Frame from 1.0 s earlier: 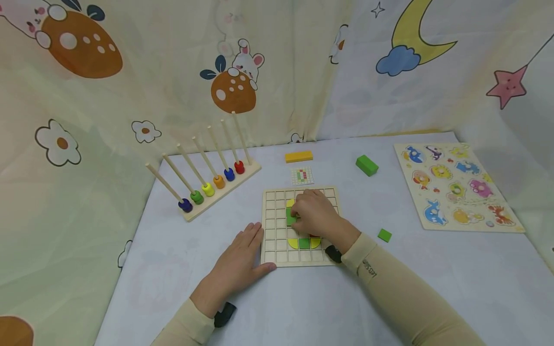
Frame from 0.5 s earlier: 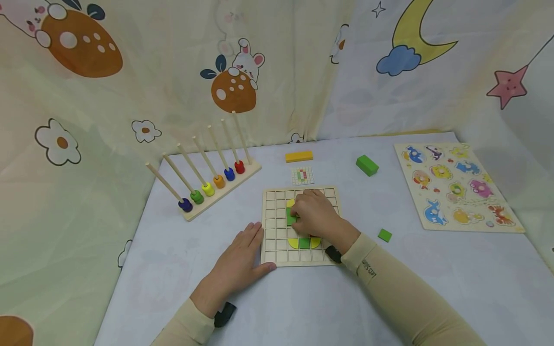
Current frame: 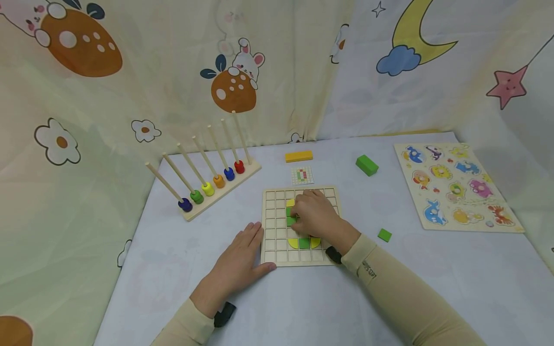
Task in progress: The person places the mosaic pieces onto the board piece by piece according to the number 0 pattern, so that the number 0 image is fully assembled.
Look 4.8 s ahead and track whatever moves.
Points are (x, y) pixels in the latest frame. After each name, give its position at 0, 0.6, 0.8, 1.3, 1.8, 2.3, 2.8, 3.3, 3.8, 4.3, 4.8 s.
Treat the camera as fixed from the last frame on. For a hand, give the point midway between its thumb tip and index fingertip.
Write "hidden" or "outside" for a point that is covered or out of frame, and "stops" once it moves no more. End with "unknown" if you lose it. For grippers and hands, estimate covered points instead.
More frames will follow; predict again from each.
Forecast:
green square mosaic tile: (384, 235) (384, 235) (384, 235) (384, 235) (384, 235) (384, 235) (384, 235) (385, 234) (386, 233) (383, 233) (369, 227)
right hand: (295, 223) (300, 215) (306, 209) (331, 196) (353, 195) (373, 207) (383, 223) (387, 234) (389, 239) (386, 238) (374, 230)

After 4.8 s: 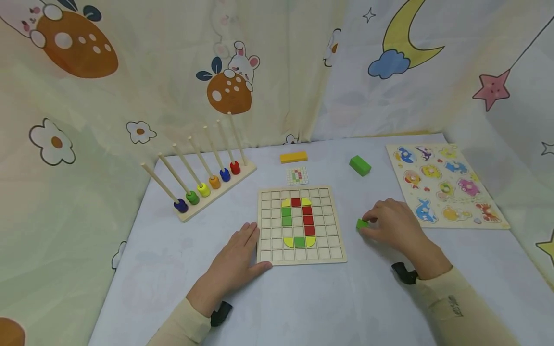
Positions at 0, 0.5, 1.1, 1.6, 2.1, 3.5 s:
green square mosaic tile: (363, 225) (347, 216) (327, 212) (305, 217) (292, 224) hidden
right hand: (367, 228) (351, 220) (330, 216) (307, 220) (293, 228) unknown

